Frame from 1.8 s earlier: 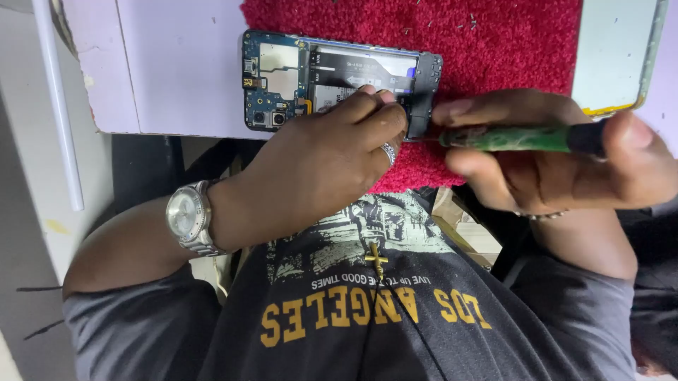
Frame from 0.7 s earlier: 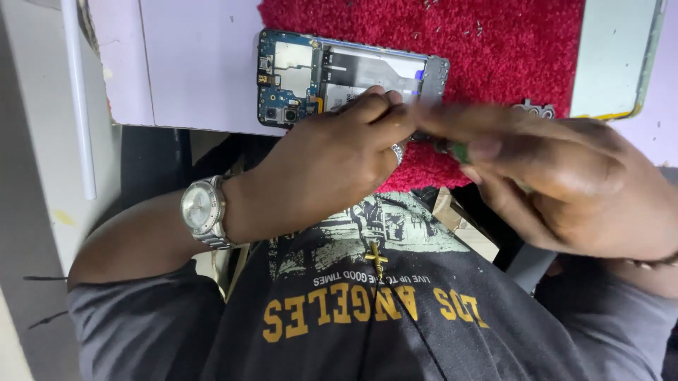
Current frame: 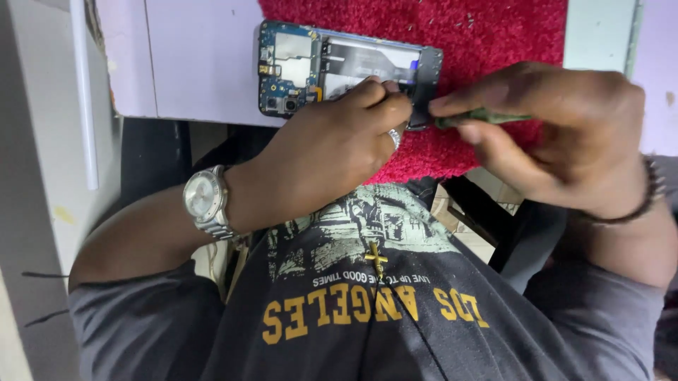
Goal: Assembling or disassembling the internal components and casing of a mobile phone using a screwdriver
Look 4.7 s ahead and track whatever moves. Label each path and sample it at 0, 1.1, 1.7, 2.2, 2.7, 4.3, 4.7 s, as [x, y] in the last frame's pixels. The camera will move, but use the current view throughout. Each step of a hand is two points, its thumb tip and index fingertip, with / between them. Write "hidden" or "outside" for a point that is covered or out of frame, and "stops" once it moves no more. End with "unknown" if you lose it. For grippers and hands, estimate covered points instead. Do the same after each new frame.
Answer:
opened smartphone: [350, 76] [350, 75] [350, 77] [347, 81] [362, 110] [368, 84] [371, 97]
green-handled screwdriver: [482, 114] [471, 126] [467, 138] [518, 47] [486, 79] stops
left hand: [378, 135]/[368, 152] [378, 140]/[375, 146] [382, 136]/[368, 150] [377, 148]/[385, 145] [451, 249]/[432, 229] [356, 77]/[312, 69] [362, 74]/[339, 6]
right hand: [458, 127]/[448, 113] [479, 158]/[472, 134] [451, 155]/[457, 123] [493, 35]/[540, 38] [392, 158]/[393, 62] outside unknown

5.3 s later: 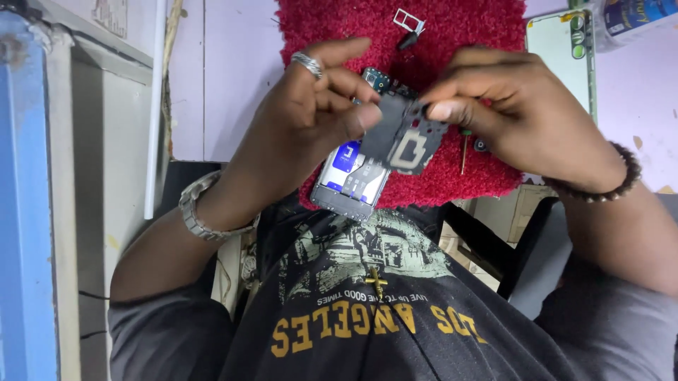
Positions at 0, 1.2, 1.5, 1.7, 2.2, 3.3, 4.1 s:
opened smartphone: [363, 150] [363, 150] [371, 141] [376, 141] [377, 140] [359, 133] [357, 128]
black motherboard cover with antenna coil: [405, 133] [421, 87] [454, 61] [475, 45] [464, 51] [386, 105] [381, 103]
left hand: [373, 117]/[366, 52] [317, 95]/[340, 57] [354, 129]/[365, 102] [358, 137]/[366, 125] [352, 152]/[383, 122] [301, 78]/[304, 46] [342, 111]/[352, 90]
right hand: [431, 108]/[420, 109] [453, 57]/[442, 52] unknown

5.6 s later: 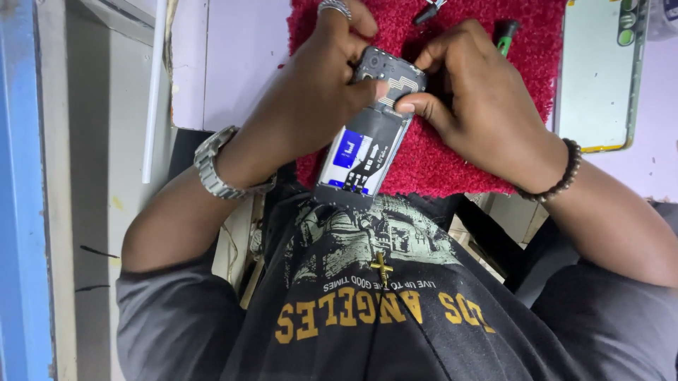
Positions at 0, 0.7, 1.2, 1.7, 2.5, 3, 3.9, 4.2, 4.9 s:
opened smartphone: [370, 129] [380, 133] [383, 135] [387, 146] [397, 163] [387, 154] [392, 156] [387, 150] [381, 145]
black motherboard cover with antenna coil: [388, 87] [396, 100] [394, 104] [399, 117] [413, 139] [409, 110] [415, 117] [407, 103] [401, 102]
left hand: [387, 88]/[370, 43] [389, 102]/[374, 41] [398, 118]/[386, 82] [405, 130]/[393, 108] [411, 156]/[407, 135] [382, 116]/[399, 90] [391, 132]/[400, 93] [389, 112]/[391, 71] [385, 109]/[389, 90]
right hand: [398, 107]/[428, 63] [413, 126]/[427, 129] [419, 128]/[431, 140] [439, 123]/[434, 135] [434, 150]/[451, 155] [423, 126]/[440, 115] [415, 133]/[434, 121] [420, 122]/[427, 112] [405, 125]/[410, 101]

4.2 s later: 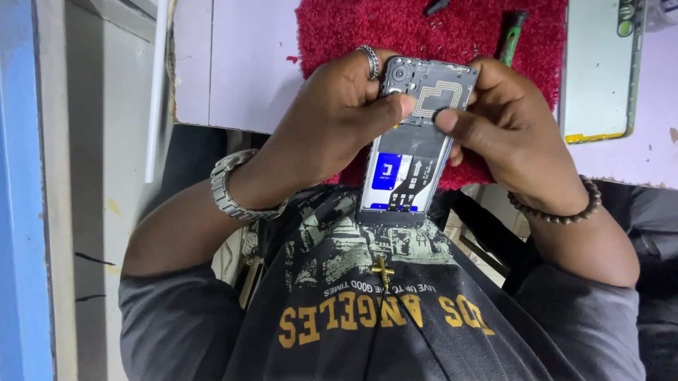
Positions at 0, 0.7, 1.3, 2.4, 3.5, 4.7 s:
opened smartphone: [412, 142] [407, 138] [410, 123] [422, 147] [412, 142] [415, 142]
black motherboard cover with antenna coil: [426, 95] [420, 94] [420, 76] [434, 90] [421, 119] [426, 117]
left hand: [412, 103]/[408, 63] [407, 101]/[407, 83] [405, 83]/[403, 58] [416, 102]/[429, 73] [441, 136]/[425, 108] [440, 131]/[416, 98]
right hand: [439, 114]/[444, 104] [423, 118]/[427, 94] [436, 171]/[462, 103] [465, 99]/[468, 95] [438, 146]/[461, 135] [460, 121]/[466, 127]

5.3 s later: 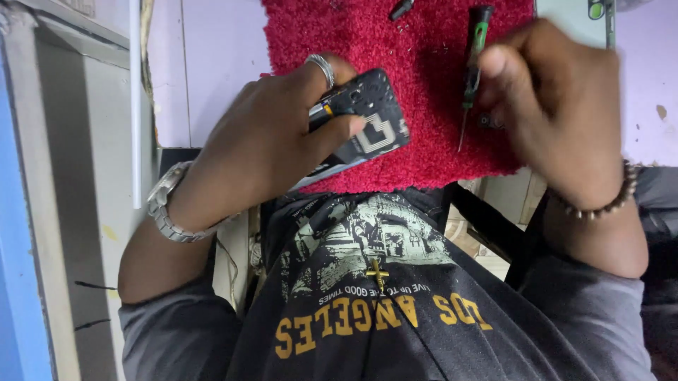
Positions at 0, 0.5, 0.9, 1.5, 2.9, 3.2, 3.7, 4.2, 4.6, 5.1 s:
opened smartphone: [331, 140] [335, 120] [339, 121] [337, 118] [334, 117] [333, 119] [340, 122] stops
green-handled screwdriver: [471, 76] [507, 61] outside outside [488, 7] [493, 34] [444, 35] [450, 43] [457, 38] [453, 35]
black motherboard cover with antenna coil: [369, 114] [390, 112] [395, 109] [395, 104] [391, 100] [390, 102] [398, 108] stops
left hand: [356, 121]/[349, 70] [378, 119]/[387, 63] [406, 169]/[379, 128] [410, 153]/[386, 100] [378, 127]/[380, 114] [376, 125]/[381, 108] [404, 155]/[385, 114] [404, 156]/[379, 123] [404, 157]/[380, 121] [405, 158]/[384, 119]
right hand: [486, 56]/[492, 80] [525, 40]/[507, 57] outside outside [464, 16]/outside [464, 71]/outside [427, 58]/[415, 40] [419, 80]/[433, 11] [431, 70]/[445, 12] [422, 67]/[419, 25]

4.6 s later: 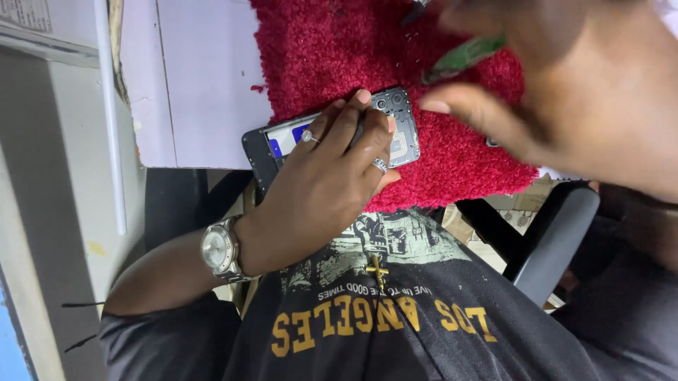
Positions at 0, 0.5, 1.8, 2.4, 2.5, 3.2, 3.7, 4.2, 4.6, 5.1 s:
green-handled screwdriver: [468, 55] [465, 57] [506, 9] [503, 8] [501, 10] [508, 11] [510, 16] [420, 28] [410, 28] [407, 27]
black motherboard cover with antenna coil: [395, 128] [397, 130] [389, 125] [390, 124] [391, 124] [384, 125] stops
left hand: [403, 178]/[378, 139] [404, 179]/[383, 136] [380, 163]/[387, 138] [384, 175]/[389, 142] [383, 170]/[389, 140] [370, 179]/[383, 142] [369, 172]/[383, 141] [388, 184]/[379, 134] stops
right hand: [437, 90]/[456, 23] [428, 92]/[426, 41] outside/[509, 11] outside outside outside outside outside/[456, 7] outside [393, 2]/outside

